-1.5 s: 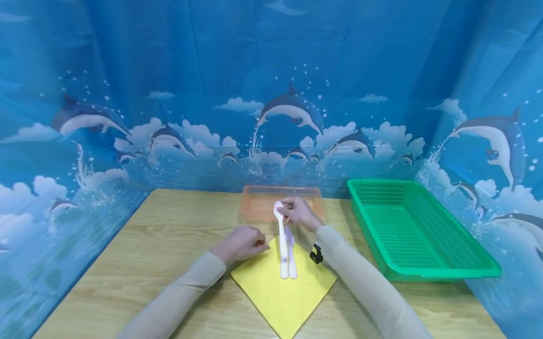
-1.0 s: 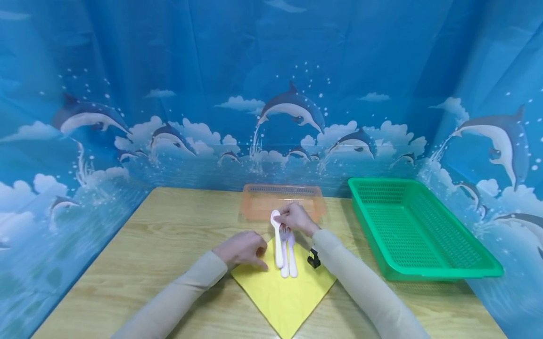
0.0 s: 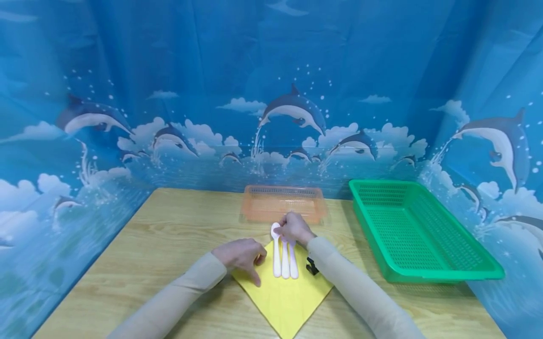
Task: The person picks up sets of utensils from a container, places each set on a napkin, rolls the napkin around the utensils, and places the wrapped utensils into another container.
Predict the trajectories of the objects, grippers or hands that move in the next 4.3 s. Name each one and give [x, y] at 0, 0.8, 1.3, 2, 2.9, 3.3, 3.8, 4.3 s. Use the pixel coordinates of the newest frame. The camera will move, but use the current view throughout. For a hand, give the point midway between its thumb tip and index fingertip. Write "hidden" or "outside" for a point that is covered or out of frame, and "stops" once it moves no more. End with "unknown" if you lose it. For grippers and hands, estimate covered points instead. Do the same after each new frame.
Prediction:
left hand: [257, 277] [257, 277] [257, 276] [257, 277] [265, 294] [259, 303] [254, 304] [259, 286]
right hand: [276, 233] [276, 232] [269, 235] [270, 243] [286, 256] [298, 283] [305, 295] [303, 285]

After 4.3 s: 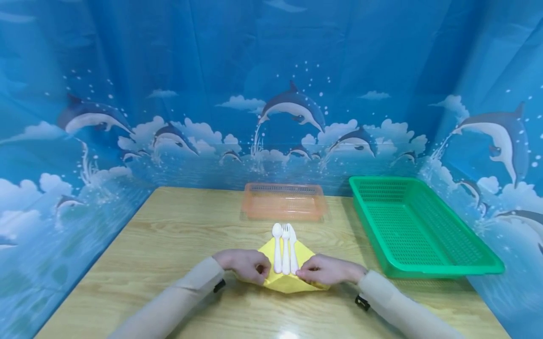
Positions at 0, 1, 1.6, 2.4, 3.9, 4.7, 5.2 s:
yellow napkin: [286, 277] [286, 265] [285, 259] stops
left hand: [260, 283] [265, 268] [266, 254] [268, 249] [289, 261] [294, 259] [294, 259]
right hand: [303, 281] [306, 270] [304, 257] [301, 251] [297, 250] [297, 261] [298, 260]

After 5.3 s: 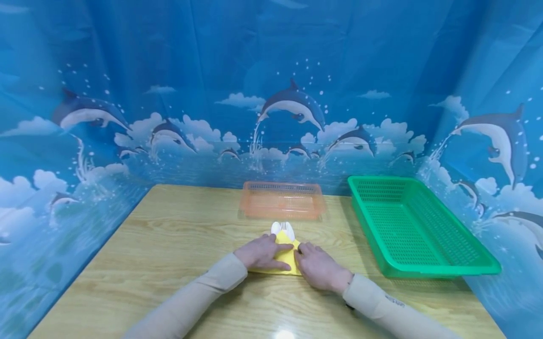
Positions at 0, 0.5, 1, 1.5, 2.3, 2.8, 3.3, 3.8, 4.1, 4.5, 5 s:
yellow napkin: [286, 256] [287, 257] [288, 257] [289, 257] [290, 257] [287, 257] [283, 256] [280, 252] [277, 254] stops
left hand: [292, 258] [291, 258] [291, 258] [292, 257] [291, 258] [291, 258] [289, 256] [280, 257] [271, 264] [266, 269] [267, 271]
right hand: [297, 260] [299, 272] [301, 280] [308, 261] [306, 263] [295, 261] [285, 254] [283, 259] [278, 259] [274, 257] [270, 256]

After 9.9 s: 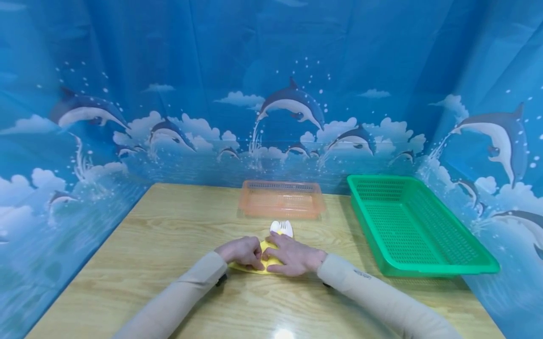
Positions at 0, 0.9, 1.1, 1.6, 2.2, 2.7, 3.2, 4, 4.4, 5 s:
yellow napkin: [270, 260] [261, 256] [260, 256] [264, 253] [272, 259] [276, 258] [278, 259] [284, 254] [286, 253] [281, 251]
left hand: [258, 268] [251, 258] [249, 259] [258, 259] [267, 254] [273, 257] [277, 257] [280, 265] [281, 266] [275, 252]
right hand: [265, 265] [266, 268] [266, 268] [267, 267] [270, 262] [274, 261] [273, 258] [287, 246] [291, 268] [293, 271]

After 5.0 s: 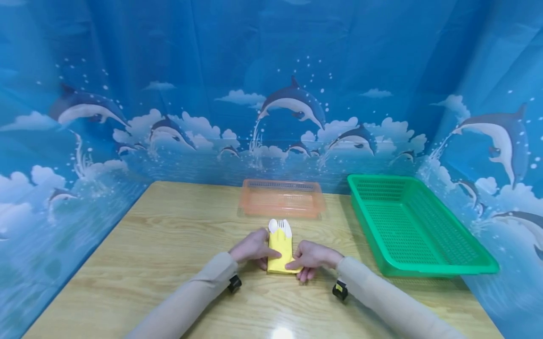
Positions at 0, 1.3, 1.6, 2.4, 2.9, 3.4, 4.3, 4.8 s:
white plastic spoon: [273, 227] [272, 199] [270, 195] [270, 198] [271, 201] [266, 201] [262, 200] [262, 198]
yellow napkin: [281, 250] [278, 230] [276, 225] [277, 229] [278, 233] [276, 232] [275, 230] [275, 225]
white plastic fork: [280, 224] [279, 196] [278, 192] [277, 195] [276, 199] [273, 198] [268, 198] [267, 195]
white plastic knife: [288, 229] [286, 198] [284, 196] [282, 197] [281, 201] [278, 199] [273, 199] [273, 197]
left hand: [275, 251] [283, 241] [282, 235] [286, 235] [286, 240] [285, 239] [284, 235] [285, 230]
right hand: [292, 270] [287, 255] [290, 249] [285, 250] [287, 252] [285, 247] [290, 239] [288, 237]

